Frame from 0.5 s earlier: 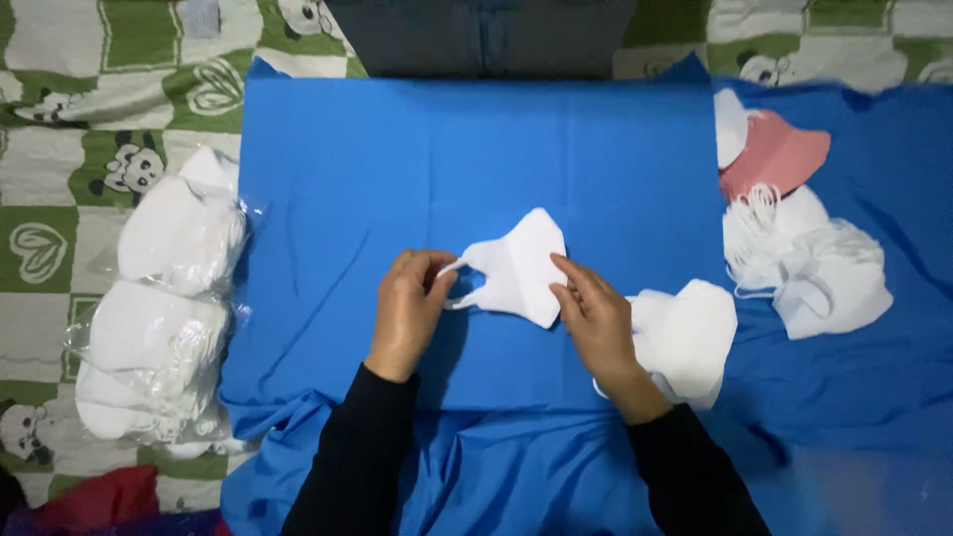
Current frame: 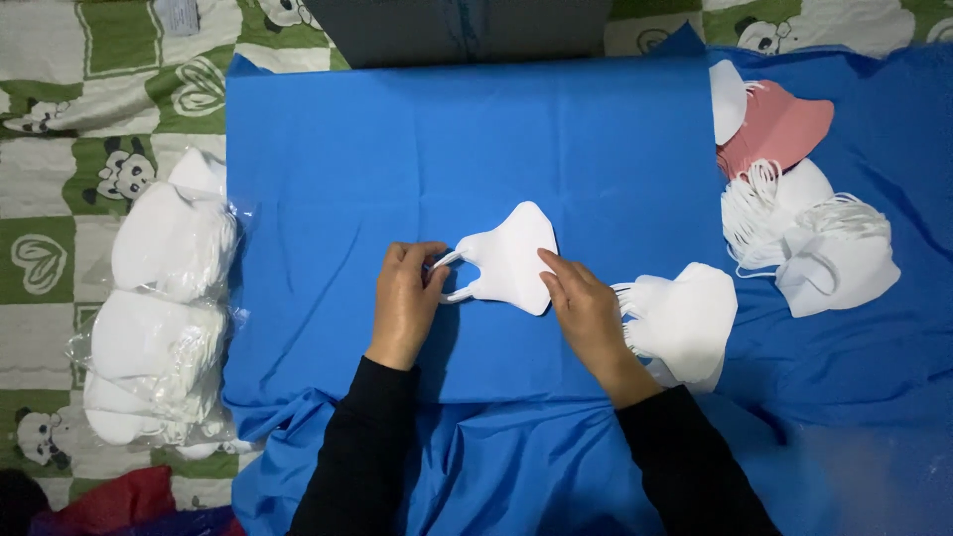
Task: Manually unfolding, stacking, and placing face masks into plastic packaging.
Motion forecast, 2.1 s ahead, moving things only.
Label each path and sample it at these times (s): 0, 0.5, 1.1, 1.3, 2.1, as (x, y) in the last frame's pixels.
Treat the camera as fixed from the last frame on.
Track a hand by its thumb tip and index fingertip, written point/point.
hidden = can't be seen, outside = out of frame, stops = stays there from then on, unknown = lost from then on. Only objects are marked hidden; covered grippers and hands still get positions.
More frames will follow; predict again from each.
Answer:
white folded face mask: (679, 323) (679, 323) (673, 325) (673, 325) (540, 327)
left hand: (446, 273)/(441, 251) (452, 271)/(434, 244) (454, 265)/(450, 245) (458, 267)/(454, 244) (512, 320)/(502, 316)
right hand: (544, 277)/(540, 251) (564, 284)/(563, 247) (699, 326)/(740, 293) (697, 328)/(738, 294) (582, 327)/(581, 271)

